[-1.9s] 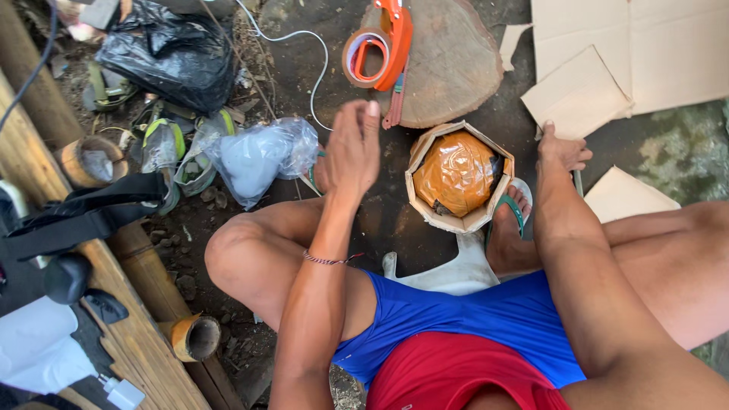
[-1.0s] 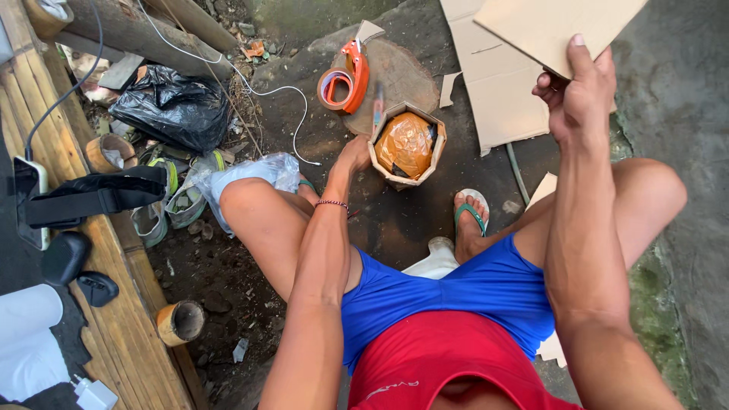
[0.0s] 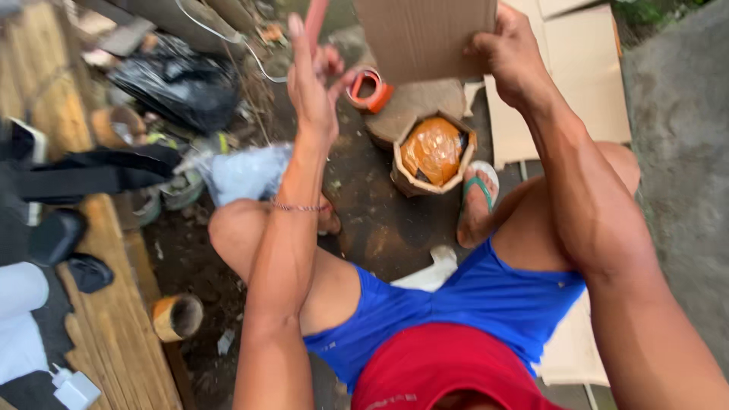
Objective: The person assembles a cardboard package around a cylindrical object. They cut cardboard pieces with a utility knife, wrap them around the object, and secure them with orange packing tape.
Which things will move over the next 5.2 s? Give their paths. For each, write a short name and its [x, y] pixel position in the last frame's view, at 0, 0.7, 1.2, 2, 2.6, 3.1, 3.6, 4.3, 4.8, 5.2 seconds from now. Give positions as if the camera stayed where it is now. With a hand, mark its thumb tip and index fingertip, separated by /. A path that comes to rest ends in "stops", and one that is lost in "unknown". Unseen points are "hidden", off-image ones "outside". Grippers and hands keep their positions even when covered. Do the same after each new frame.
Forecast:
rectangular cardboard piece: [426, 34] [466, 144] [463, 142] [460, 120] [490, 67] [433, 41] [428, 37] [434, 45] stops
pink utility knife: [314, 23] [397, 120] [399, 118] [394, 108] [341, 51] [371, 37] [413, 47] [431, 61] stops
left hand: [294, 28]/[328, 59] [396, 161]/[390, 147] [391, 154]/[388, 145] [394, 141]/[388, 132] [333, 74]/[356, 100] [379, 61]/[382, 74] [412, 67]/[410, 88] [428, 76]/[420, 97] stops
right hand: [470, 45]/[463, 26] [527, 160]/[503, 105] [511, 206]/[483, 113] [465, 196]/[464, 172] [549, 89]/[550, 80] [472, 20]/[470, 20] [470, 24]/[471, 25] [475, 50]/[473, 32] [463, 54]/[471, 52] [465, 56]/[470, 56]

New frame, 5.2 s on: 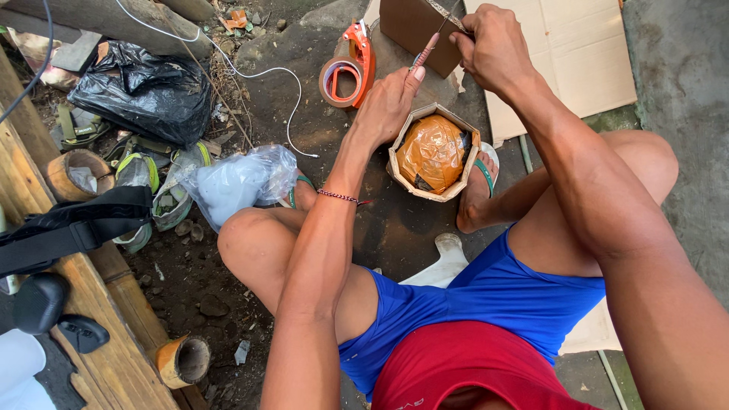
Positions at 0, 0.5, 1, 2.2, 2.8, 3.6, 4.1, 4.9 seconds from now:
rectangular cardboard piece: [421, 30] [423, 26] [416, 29] [411, 28] [419, 21] [401, 28] [416, 21] [422, 22]
pink utility knife: [421, 58] [424, 53] [425, 55] [422, 68] [417, 82] [413, 84] [408, 90] [413, 72]
left hand: [418, 68]/[408, 89] [423, 66]/[403, 91] [424, 67]/[406, 90] [421, 80]/[408, 98] [417, 92]/[404, 111] [410, 96]/[400, 106] [403, 103]/[392, 111] [412, 81]/[398, 90]
right hand: [456, 36]/[462, 34] [455, 36]/[466, 38] [451, 48]/[457, 49] [426, 31]/[442, 18] [432, 24]/[451, 16] [422, 40]/[434, 36] [434, 23]/[445, 25] [448, 37]/[460, 39]

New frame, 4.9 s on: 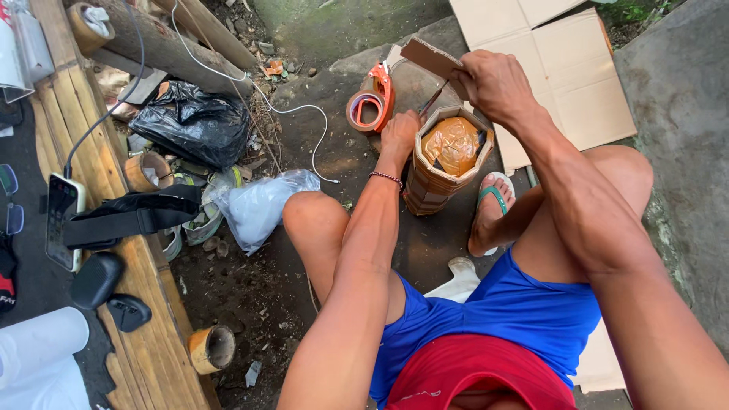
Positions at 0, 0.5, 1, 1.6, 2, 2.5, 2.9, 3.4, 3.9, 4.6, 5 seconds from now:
rectangular cardboard piece: [435, 63] [436, 48] [467, 25] outside [379, 111] [380, 111] [454, 36] [537, 12] [537, 40] [467, 119] [466, 125]
pink utility knife: [427, 106] [430, 98] [435, 80] [370, 69] [172, 153] [84, 396] [84, 358] [116, 333] [137, 349] stops
orange tape dispenser: [371, 102] [371, 102] [371, 102] [364, 85] [177, 154] [105, 402] [138, 396] outside stops
left hand: [426, 115]/[414, 123] [424, 108]/[413, 116] [436, 91]/[422, 97] [381, 98]/[364, 83] [221, 161]/[173, 158] [125, 394]/outside [113, 365]/[74, 390] [130, 334]/[89, 354] [476, 174]/[432, 120] [438, 111]/[430, 90] [440, 117]/[434, 99]
right hand: [457, 74]/[467, 75] [458, 49]/[468, 50] unknown

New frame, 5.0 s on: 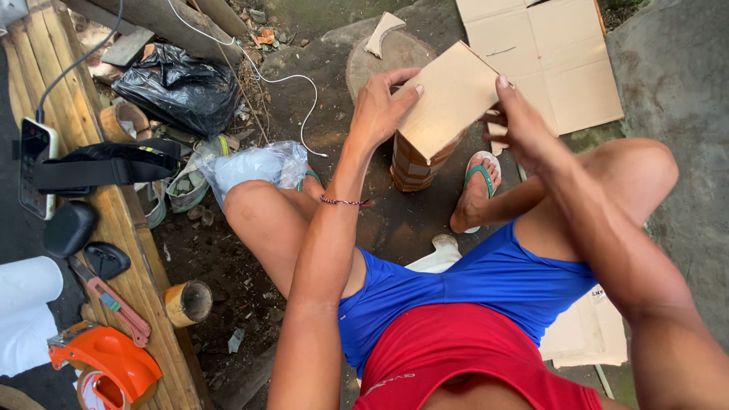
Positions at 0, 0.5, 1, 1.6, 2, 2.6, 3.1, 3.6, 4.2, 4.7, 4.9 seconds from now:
rectangular cardboard piece: [447, 100] [438, 130] [412, 135] [414, 120] [412, 113] [433, 113] [431, 109] [430, 111] [435, 110] [417, 117] [411, 118]
left hand: [420, 90]/[416, 73] [410, 133]/[397, 119] [397, 143]/[392, 115] [410, 137]/[366, 128] [406, 130]/[347, 109] [384, 123]/[374, 110] [386, 119]/[378, 106] [391, 124]/[380, 108] [399, 127]/[385, 104] [383, 130]/[376, 107] [378, 134]/[373, 110]
right hand: [502, 84]/[482, 94] [479, 124]/[443, 120] [463, 136]/[433, 125] [460, 116]/[441, 114] [488, 117]/[467, 89] [437, 141]/[482, 62] [415, 167]/[428, 75] [411, 163]/[447, 65] [423, 166]/[458, 67] [409, 173]/[440, 75] [402, 171]/[433, 81]

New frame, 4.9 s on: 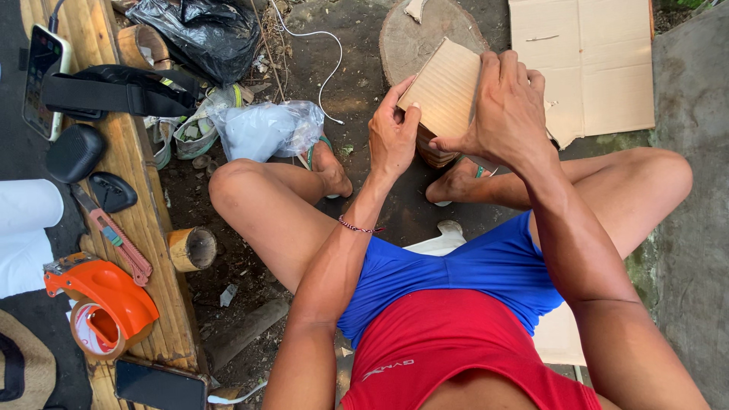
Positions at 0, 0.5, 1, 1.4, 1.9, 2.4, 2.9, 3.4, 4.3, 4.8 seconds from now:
rectangular cardboard piece: [454, 93] [454, 91] [594, 28] [578, 11] [641, 33] [481, 39] [395, 30] outside [482, 27] [480, 27]
pink utility knife: [117, 243] [117, 243] [117, 243] [117, 243] [117, 243] [117, 243] [117, 243] [117, 243] [133, 264] [385, 5]
taped cardboard tube package: [435, 146] [435, 146] [434, 113] [422, 120] [473, 226] [435, 218] stops
left hand: [414, 106]/[413, 79] [413, 100]/[410, 74] [386, 68]/[395, 59] [425, 121]/[375, 65] [474, 285]/[474, 219] [435, 172]/[403, 101] [357, 63]/[326, 51] [251, 137]/[199, 123] [149, 277]/[132, 273] [380, 47]/[396, 32]
right hand: [434, 149]/[487, 56] [437, 142]/[486, 57] [687, 7]/outside outside [596, 16]/[573, 39] [479, 37]/[431, 73] [473, 21]/[456, 23] [507, 8]/outside [501, 35]/outside [493, 7]/[501, 12]

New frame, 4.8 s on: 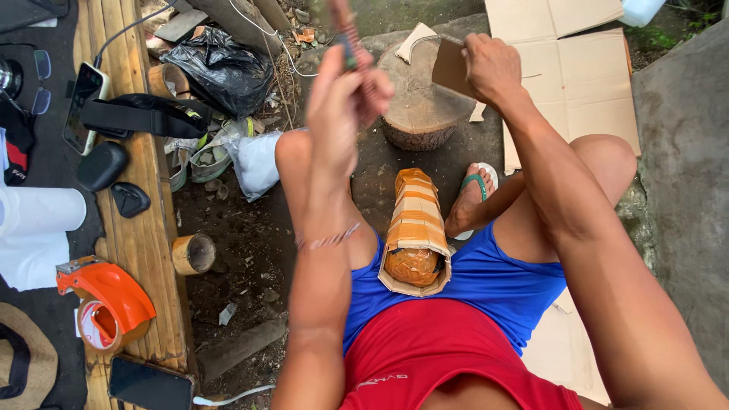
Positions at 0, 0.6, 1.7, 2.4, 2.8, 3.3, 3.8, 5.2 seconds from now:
rectangular cardboard piece: [456, 66] [460, 81] [454, 87] [452, 87] [452, 85] [450, 88] [452, 86] [484, 68]
pink utility knife: [351, 46] [438, 76] [435, 90] [433, 95] [430, 103] [430, 105] [429, 112] hidden
left hand: [349, 78]/[362, 66] [428, 87]/[432, 102] [430, 95]/[427, 119] [431, 100]/[427, 125] [429, 106]/[424, 130] [430, 106]/[423, 128] [426, 113]/[421, 134] [414, 119]/[407, 128]
right hand: [465, 49]/[473, 53] [462, 60]/[474, 67] [455, 76]/[465, 78] [455, 76]/[465, 77] [457, 79]/[468, 74] [456, 84]/[467, 80] [455, 81]/[466, 76] [503, 53]/[517, 59]

